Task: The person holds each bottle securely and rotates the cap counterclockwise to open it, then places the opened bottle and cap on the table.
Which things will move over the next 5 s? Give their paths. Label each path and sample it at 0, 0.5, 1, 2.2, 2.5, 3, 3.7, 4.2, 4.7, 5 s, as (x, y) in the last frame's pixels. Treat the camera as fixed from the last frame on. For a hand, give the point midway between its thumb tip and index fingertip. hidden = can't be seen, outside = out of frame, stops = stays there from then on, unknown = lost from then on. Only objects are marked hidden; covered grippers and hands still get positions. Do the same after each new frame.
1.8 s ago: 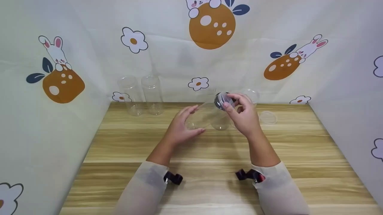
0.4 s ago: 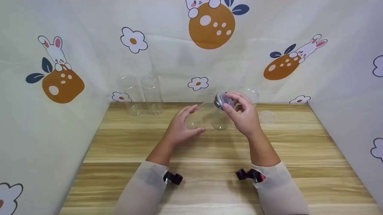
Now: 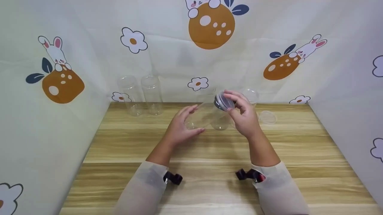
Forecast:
tall clear plastic bottle: (206, 114) (207, 114) (206, 114) (207, 114) (207, 114) (207, 115) (207, 115) (202, 111) (186, 102) (179, 100)
clear plastic cap: (226, 100) (226, 101) (226, 101) (227, 101) (227, 101) (227, 102) (228, 101) (233, 99) (244, 101) (258, 102)
left hand: (199, 119) (199, 120) (199, 120) (200, 120) (200, 120) (200, 120) (199, 120) (196, 118) (182, 111) (174, 109)
right hand: (224, 104) (223, 101) (222, 103) (223, 102) (224, 104) (225, 100) (223, 102) (228, 99) (241, 99) (257, 101)

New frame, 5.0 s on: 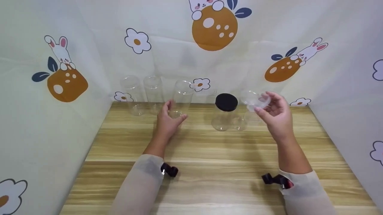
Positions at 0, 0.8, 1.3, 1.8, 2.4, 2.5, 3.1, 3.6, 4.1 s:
clear plastic cap: (260, 103) (285, 113) (285, 121) (284, 120) hidden hidden hidden hidden (287, 121)
left hand: (176, 109) (174, 108) (173, 107) (172, 108) (171, 112) (174, 113) (200, 119) (215, 118) (218, 119)
right hand: (258, 103) (286, 113) (287, 123) (286, 123) (282, 108) (280, 106) (270, 99) (266, 98) (263, 97)

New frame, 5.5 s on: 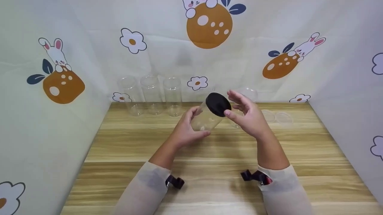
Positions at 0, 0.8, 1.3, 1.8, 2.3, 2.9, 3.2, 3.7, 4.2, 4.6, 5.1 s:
right hand: (225, 103) (221, 105) (220, 109) (221, 104) (220, 106) (221, 107) (222, 104) (219, 107) stops

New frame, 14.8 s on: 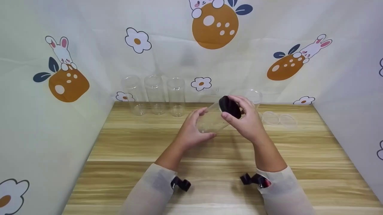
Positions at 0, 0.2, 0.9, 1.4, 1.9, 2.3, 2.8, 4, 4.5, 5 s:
wide clear plastic jar: (214, 118) (214, 118) (213, 116) (211, 112) (205, 106) (204, 103) (203, 102) stops
black lid with white liner: (230, 107) (230, 107) (233, 105) (238, 103) (253, 112) (270, 118) (267, 125) (265, 132) stops
left hand: (210, 123) (210, 123) (208, 123) (204, 119) (199, 114) (198, 112) (198, 111) (194, 109) (193, 110) (191, 116)
right hand: (223, 107) (222, 107) (226, 104) (234, 103) (251, 111) (267, 116) (267, 125) (264, 134) (265, 124) (260, 106)

